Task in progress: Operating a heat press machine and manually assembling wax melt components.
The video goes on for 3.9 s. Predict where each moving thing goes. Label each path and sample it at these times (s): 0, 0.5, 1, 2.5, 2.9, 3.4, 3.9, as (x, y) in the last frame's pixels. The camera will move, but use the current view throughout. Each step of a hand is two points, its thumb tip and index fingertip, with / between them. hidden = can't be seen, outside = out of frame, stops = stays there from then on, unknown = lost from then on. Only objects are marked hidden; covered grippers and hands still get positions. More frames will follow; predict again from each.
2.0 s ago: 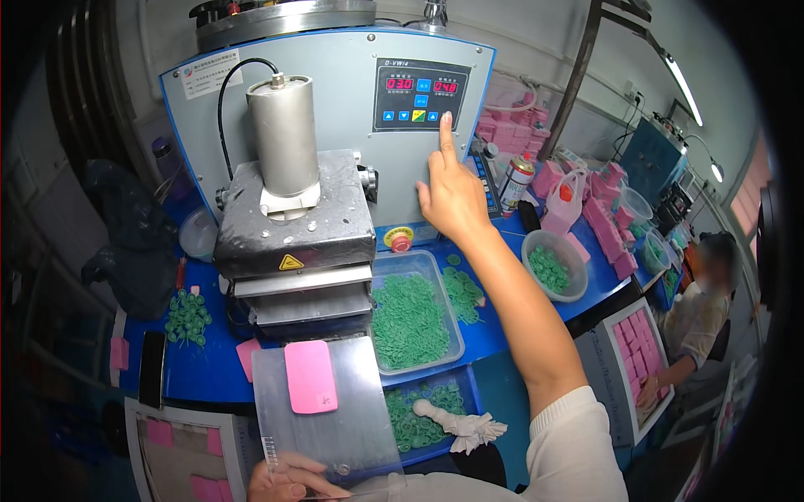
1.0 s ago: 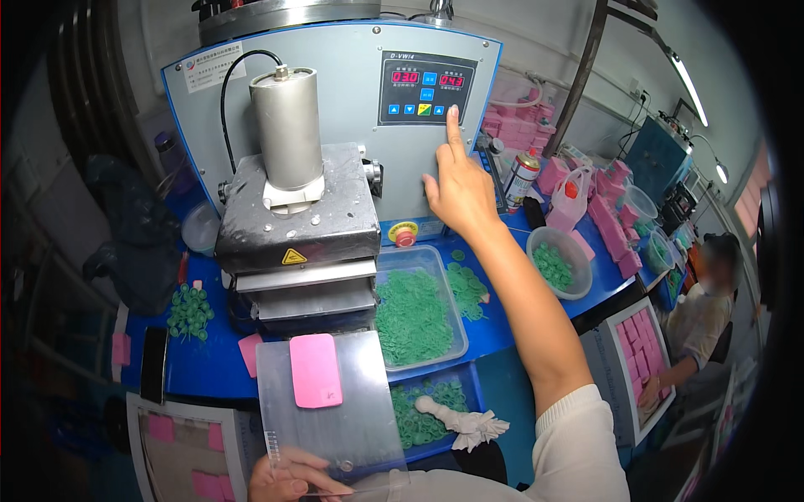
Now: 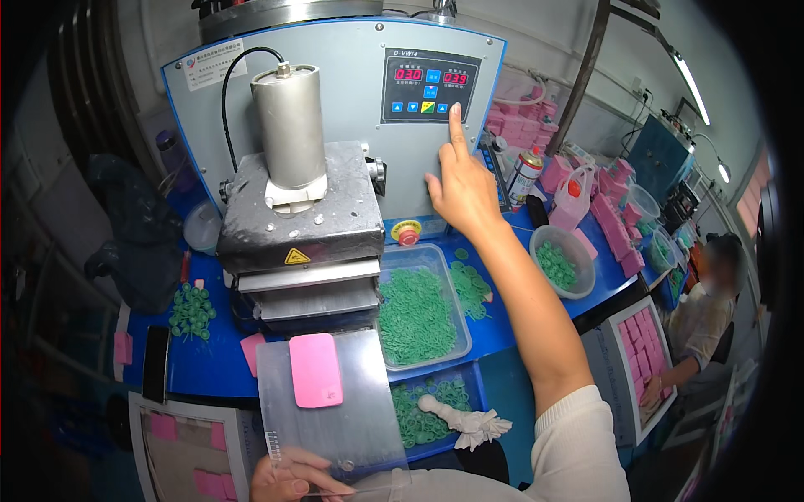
right hand: (434, 178)/(449, 162) (434, 177)/(447, 161) (438, 179)/(449, 164) (444, 181)/(453, 162) (443, 181)/(451, 167) (444, 180)/(452, 165) (427, 166)/(434, 150)

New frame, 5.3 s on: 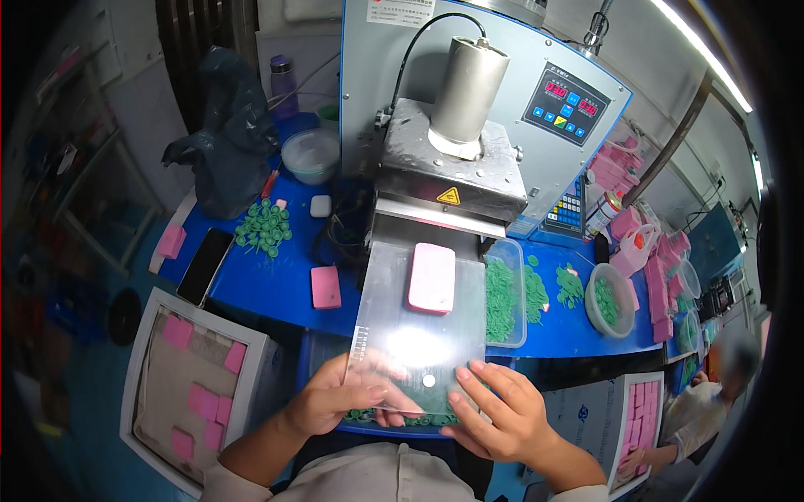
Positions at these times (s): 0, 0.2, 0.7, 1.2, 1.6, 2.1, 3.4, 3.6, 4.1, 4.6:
clear plastic plate: (420, 330) (422, 320) (427, 257) (416, 259) (436, 251) (410, 260) (420, 256) stops
pink rubber mold: (325, 286) (325, 286) (325, 286) (256, 316) (216, 332) (214, 356) (224, 347) stops
pink rubber mold: (183, 334) (183, 334) (183, 334) (183, 334) (183, 334) (183, 334) (312, 378) (402, 372) (436, 399) (432, 404)
left hand: (377, 390)/(402, 372) (381, 377)/(407, 366) (371, 316)/(340, 294) (352, 288)/(337, 280) (231, 342)/(207, 325) (220, 357)/(207, 345) (315, 388)/(297, 366) (401, 399)/(387, 366) (435, 416)/(424, 411) (418, 437)/(428, 413)
right hand: (447, 427)/(457, 399) (457, 400)/(456, 382) (468, 305)/(461, 280) (490, 275)/(480, 261) (490, 275)/(482, 262) (458, 295)/(453, 278) (361, 387)/(379, 368) (392, 395)/(409, 390) (444, 412)/(446, 408) (456, 384)/(447, 383)

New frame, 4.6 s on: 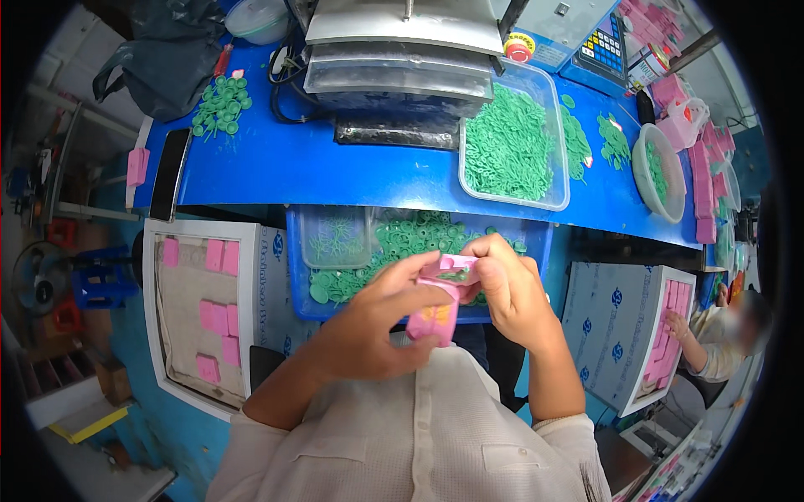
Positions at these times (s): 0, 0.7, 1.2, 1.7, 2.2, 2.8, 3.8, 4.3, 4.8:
pink rubber mold: (440, 301) (404, 267) (399, 265) (383, 258) (338, 235) (353, 251) (379, 280) (371, 261) (364, 257)
white cloth powder pouch: (512, 292) (512, 292) (512, 292) (512, 292) (512, 292) (512, 292) (498, 285) (508, 283) (453, 309)
green leaf-shaped wax piece: (455, 274) (421, 271) (417, 283) (414, 277) (411, 286) (419, 301) hidden hidden hidden
left hand: (429, 341)/(440, 307) (425, 288)/(427, 248) (431, 326)/(424, 248) (407, 296)/(402, 250) (398, 298)/(370, 218) (411, 294)/(395, 249) (341, 251)/(389, 289) (391, 306)/(378, 214) (382, 302)/(382, 206)
right hand: (477, 264)/(465, 262) (449, 293)/(442, 282) (444, 312)/(441, 292) (426, 296)/(436, 283) (427, 304)/(427, 304) (428, 300)/(426, 302) (483, 254)/(508, 262) (502, 312)/(518, 274) (477, 341)/(466, 305)

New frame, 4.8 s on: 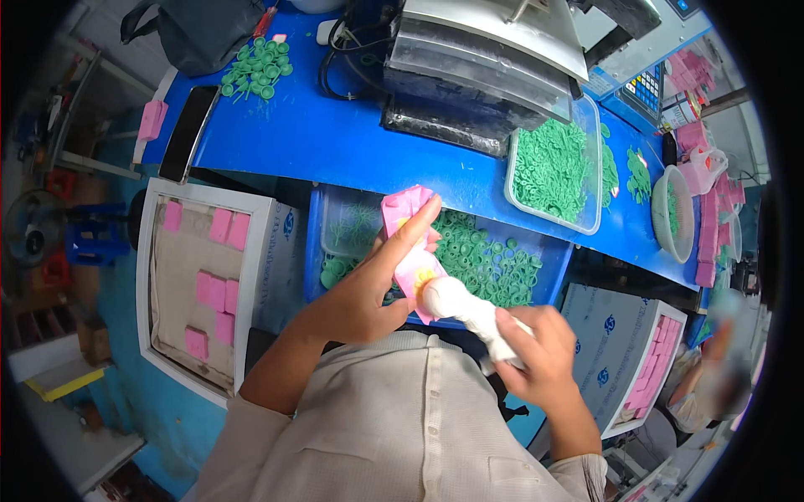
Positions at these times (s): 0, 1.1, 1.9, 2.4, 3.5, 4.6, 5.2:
clear plastic plate: (480, 73) (480, 73) (480, 73) (480, 78) (431, 324) (436, 295) (482, 183)
pink rubber mold: (415, 254) (446, 271) (436, 300) (486, 326) (466, 306) (480, 254) (501, 97)
white cloth powder pouch: (475, 316) (522, 292) (527, 299) stops
left hand: (410, 301)/(429, 202) (439, 295)/(450, 235) (437, 276)/(434, 269) (408, 56)/(445, 97) (378, 382)/(389, 373) (388, 391)/(397, 382) (412, 290)/(435, 307)
right hand: (496, 351)/(499, 315) (495, 308)/(515, 263) (431, 337)/(456, 271) (454, 368)/(510, 292) (443, 347)/(487, 276) (451, 327)/(509, 195) (495, 347)/(531, 270)

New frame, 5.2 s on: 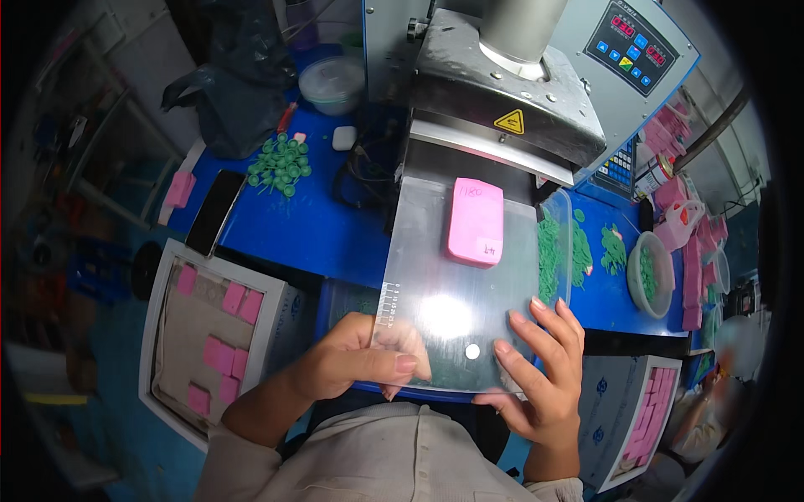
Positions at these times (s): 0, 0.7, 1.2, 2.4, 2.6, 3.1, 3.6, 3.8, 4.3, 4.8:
clear plastic plate: (460, 286) (492, 179) (498, 192) (458, 193) stops
pink rubber mold: (437, 268) (438, 265) (207, 292) (221, 291) stops
pink rubber mold: (187, 279) (187, 279) (187, 279) (322, 329) (402, 347) (459, 368) (446, 361) (446, 362) (433, 362) (417, 353)
green round wax piece with stem: hidden hidden hidden hidden hidden (446, 372) (438, 376) stops
left hand: (407, 361)/(424, 375) (444, 290)/(425, 268) (225, 298)/(217, 287) (346, 350)/(317, 311) (410, 382)/(387, 330) (439, 398)/(419, 369) (448, 405)/(464, 350) (448, 409)/(455, 352) (439, 414)/(440, 357) (432, 396)/(433, 355)
right hand: (471, 405)/(496, 347) (522, 233)/(517, 215) (532, 231)/(530, 209) (421, 316)/(437, 298) (398, 372)/(420, 357) (468, 368)/(461, 372) (455, 382)/(466, 365) (452, 390)/(456, 376) (444, 408)/(446, 385) (436, 408)/(449, 388)

